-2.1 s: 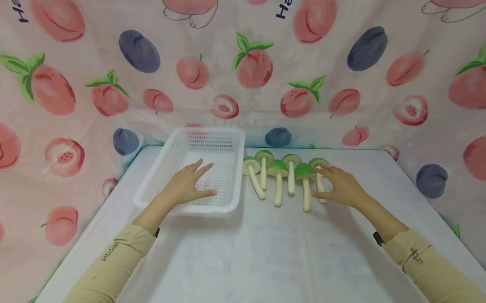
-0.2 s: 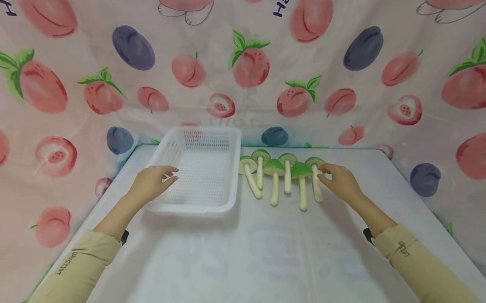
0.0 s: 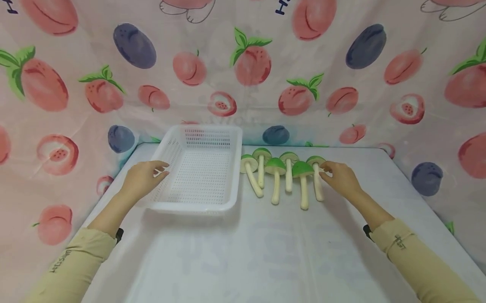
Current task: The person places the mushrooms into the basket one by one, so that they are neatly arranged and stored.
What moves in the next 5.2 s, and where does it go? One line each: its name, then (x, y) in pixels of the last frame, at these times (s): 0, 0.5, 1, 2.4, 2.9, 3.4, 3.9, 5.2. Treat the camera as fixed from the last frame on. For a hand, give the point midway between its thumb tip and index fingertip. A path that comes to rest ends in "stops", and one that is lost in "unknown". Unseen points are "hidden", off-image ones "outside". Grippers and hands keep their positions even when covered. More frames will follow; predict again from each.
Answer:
green-capped toy mushroom: (317, 175) (317, 175) (317, 175) (318, 175) (322, 171) (319, 164) (306, 160) (244, 149)
left hand: (170, 169) (149, 167) (145, 171) (149, 172) stops
right hand: (321, 171) (323, 167) (326, 171) (318, 177) (322, 171) (318, 166) (306, 162) (245, 152)

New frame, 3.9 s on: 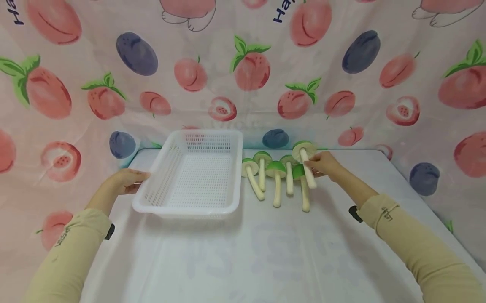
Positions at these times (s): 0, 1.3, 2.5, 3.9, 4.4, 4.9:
green-capped toy mushroom: (306, 162) (245, 151) (198, 140) (189, 168) stops
right hand: (306, 164) (246, 155) (198, 144) (192, 170) (191, 171) (191, 161)

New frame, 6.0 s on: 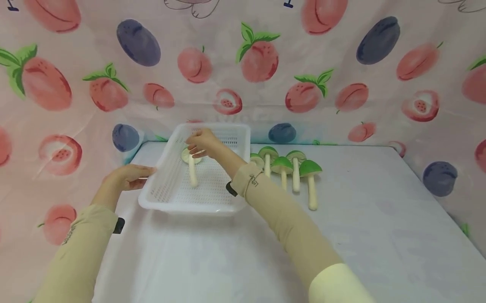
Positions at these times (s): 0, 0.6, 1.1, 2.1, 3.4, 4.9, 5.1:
right hand: (189, 141) (204, 151) (232, 158) (288, 157) (320, 178) (315, 176) (314, 175)

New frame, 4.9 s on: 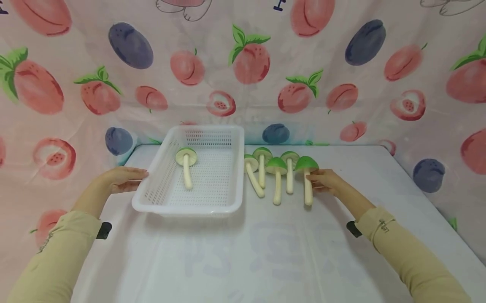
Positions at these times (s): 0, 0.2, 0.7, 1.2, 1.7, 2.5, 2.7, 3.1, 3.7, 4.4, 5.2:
green-capped toy mushroom: (308, 177) (307, 177) (297, 171) (282, 167) (264, 160) (236, 161) (230, 158) (218, 154) (206, 137) (202, 139) (206, 160)
right hand: (308, 176) (308, 175) (298, 170) (283, 165) (266, 157) (237, 159) (230, 158) (219, 153) (207, 136) (206, 139) (210, 160)

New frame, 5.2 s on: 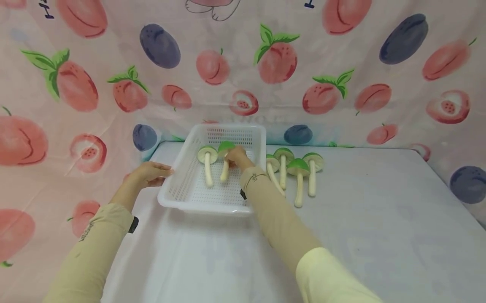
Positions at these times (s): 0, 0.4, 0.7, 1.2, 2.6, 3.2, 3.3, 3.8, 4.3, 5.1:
right hand: (230, 158) (230, 163) (231, 165) (234, 160) (223, 140) (244, 142) (250, 144) (295, 157) (320, 168) (319, 169)

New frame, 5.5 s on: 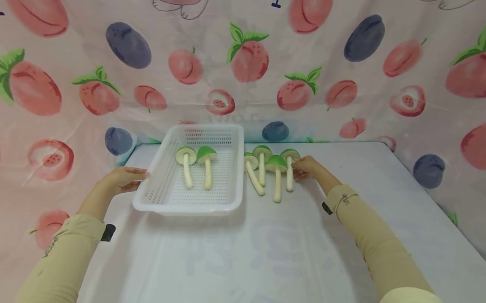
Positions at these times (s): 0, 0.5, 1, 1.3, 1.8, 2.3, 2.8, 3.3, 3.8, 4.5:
green-capped toy mushroom: (289, 167) (290, 167) (291, 158) (288, 156) (274, 151) (261, 144) (248, 140) (234, 139) (218, 135) (210, 144)
right hand: (293, 166) (290, 168) (294, 158) (291, 155) (279, 150) (265, 144) (252, 139) (237, 139) (223, 137) (214, 143)

